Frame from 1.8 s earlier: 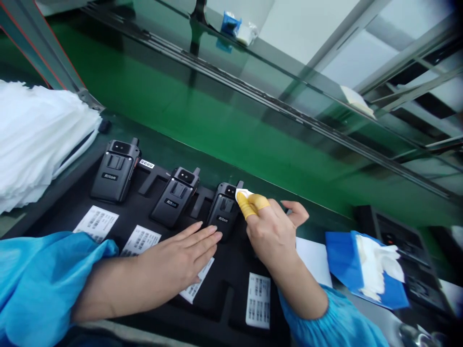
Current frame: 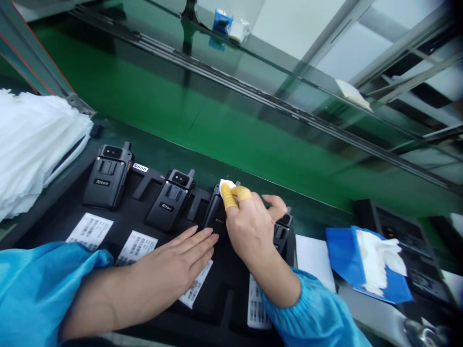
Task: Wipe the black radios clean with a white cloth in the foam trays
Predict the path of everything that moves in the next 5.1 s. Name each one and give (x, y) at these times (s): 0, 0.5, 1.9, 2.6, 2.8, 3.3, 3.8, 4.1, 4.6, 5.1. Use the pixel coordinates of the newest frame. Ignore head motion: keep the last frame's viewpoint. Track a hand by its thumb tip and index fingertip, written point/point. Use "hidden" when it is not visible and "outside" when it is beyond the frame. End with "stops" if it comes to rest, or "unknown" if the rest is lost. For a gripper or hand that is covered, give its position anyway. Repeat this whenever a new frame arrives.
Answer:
small white wiping cloth: (226, 185) (250, 194) (240, 194) (249, 201) (221, 219) (217, 218) (195, 191) (189, 181) (185, 185) (194, 181)
left hand: (201, 273)/(216, 253) (200, 271)/(216, 254) (205, 276)/(214, 252) (198, 273)/(214, 254) (198, 273)/(212, 254) (198, 272)/(211, 251) (156, 272)/(164, 241) (151, 266)/(160, 237) stops
right hand: (244, 206)/(233, 211) (260, 213)/(250, 215) (257, 213)/(244, 218) (259, 221)/(249, 225) (240, 238)/(225, 230) (230, 243)/(222, 245) (205, 207)/(197, 206) (198, 198)/(190, 201) (196, 199)/(187, 202) (203, 198)/(195, 200)

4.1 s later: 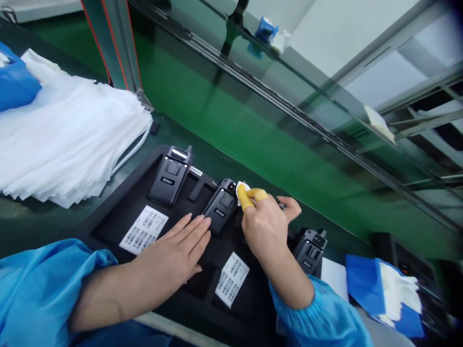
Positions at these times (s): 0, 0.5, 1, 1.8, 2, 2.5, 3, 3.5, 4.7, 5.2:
small white wiping cloth: (242, 188) (237, 190) (247, 189) (233, 182) (242, 190) (243, 185) (217, 207) (214, 204) (223, 213) (246, 196)
left hand: (203, 262)/(210, 235) (202, 261)/(210, 237) (202, 261)/(209, 236) (201, 258)/(209, 236) (201, 259)/(209, 236) (201, 259)/(209, 237) (203, 261)/(211, 236) (202, 262)/(210, 236) (201, 261)/(210, 237) (189, 260)/(196, 232)
right hand: (251, 206)/(239, 206) (250, 207)/(237, 207) (257, 207)/(245, 207) (244, 200)/(235, 206) (254, 209)/(243, 211) (252, 203)/(241, 206) (230, 230)/(217, 226) (227, 228)/(218, 232) (235, 235)/(224, 232) (256, 211)/(249, 207)

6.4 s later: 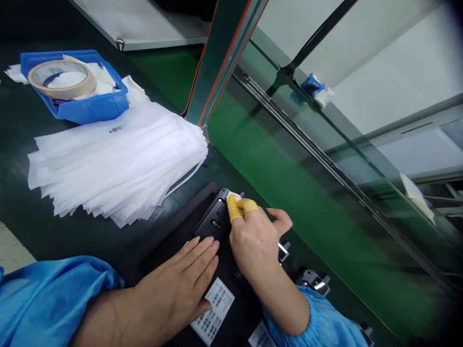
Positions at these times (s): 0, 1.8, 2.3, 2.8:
small white wiping cloth: (233, 197) (249, 208) (211, 215) (215, 218)
left hand: (215, 299)/(218, 260) (214, 296)/(219, 261) (214, 288)/(214, 255) (211, 288)/(213, 255)
right hand: (247, 216)/(233, 216) (261, 224)/(246, 223) (231, 240)/(214, 232) (228, 241)/(214, 233)

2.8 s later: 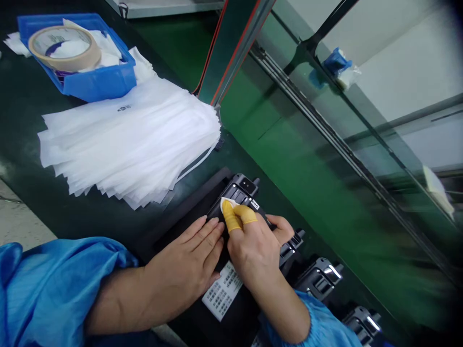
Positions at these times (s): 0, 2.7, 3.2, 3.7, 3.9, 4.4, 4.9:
small white wiping cloth: (227, 203) outside outside outside outside (399, 319) (405, 324)
right hand: (242, 226)/(226, 218) outside outside outside outside outside outside

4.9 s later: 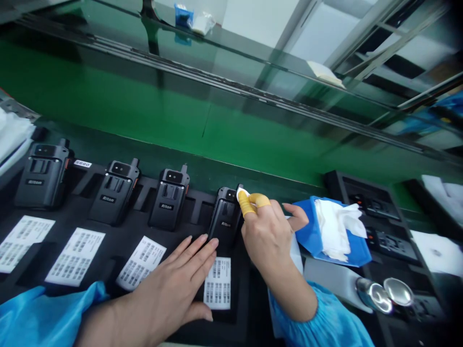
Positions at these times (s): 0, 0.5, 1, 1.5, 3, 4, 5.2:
small white wiping cloth: (241, 194) (236, 191) (237, 195) (246, 193) (169, 178) (178, 183) (168, 211)
left hand: (205, 315)/(216, 258) (207, 315)/(216, 258) (206, 312)/(216, 258) (208, 309)/(218, 258) (164, 289)/(169, 247) (165, 285)/(167, 243) (162, 284)/(166, 246)
right hand: (258, 213)/(247, 219) (253, 210)/(241, 215) (253, 214)/(240, 218) (260, 211)/(249, 215) (184, 192)/(178, 195) (196, 197)/(189, 201) (179, 230)/(173, 233)

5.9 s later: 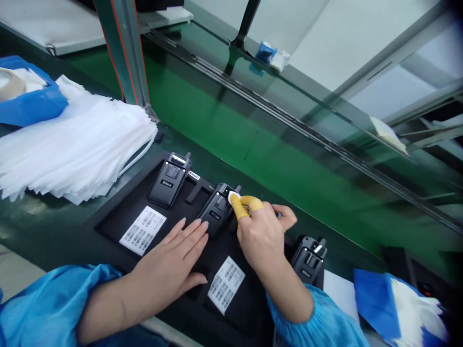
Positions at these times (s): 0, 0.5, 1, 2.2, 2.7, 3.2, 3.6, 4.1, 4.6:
small white wiping cloth: (233, 197) (225, 191) (225, 187) (212, 212) (235, 212) (174, 166) (176, 166) (182, 165) (193, 168)
left hand: (207, 271)/(208, 238) (208, 271)/(210, 238) (208, 267)/(209, 238) (207, 271)/(210, 238) (201, 274)/(206, 241) (164, 242)/(165, 215) (161, 239)/(165, 215) stops
right hand: (247, 214)/(236, 213) (240, 209)/(229, 209) (239, 204)/(229, 208) (223, 230)/(212, 222) (251, 237)/(237, 225) (187, 174)/(177, 173) (188, 176)/(181, 178) (191, 176)/(186, 184) (202, 183)/(191, 179)

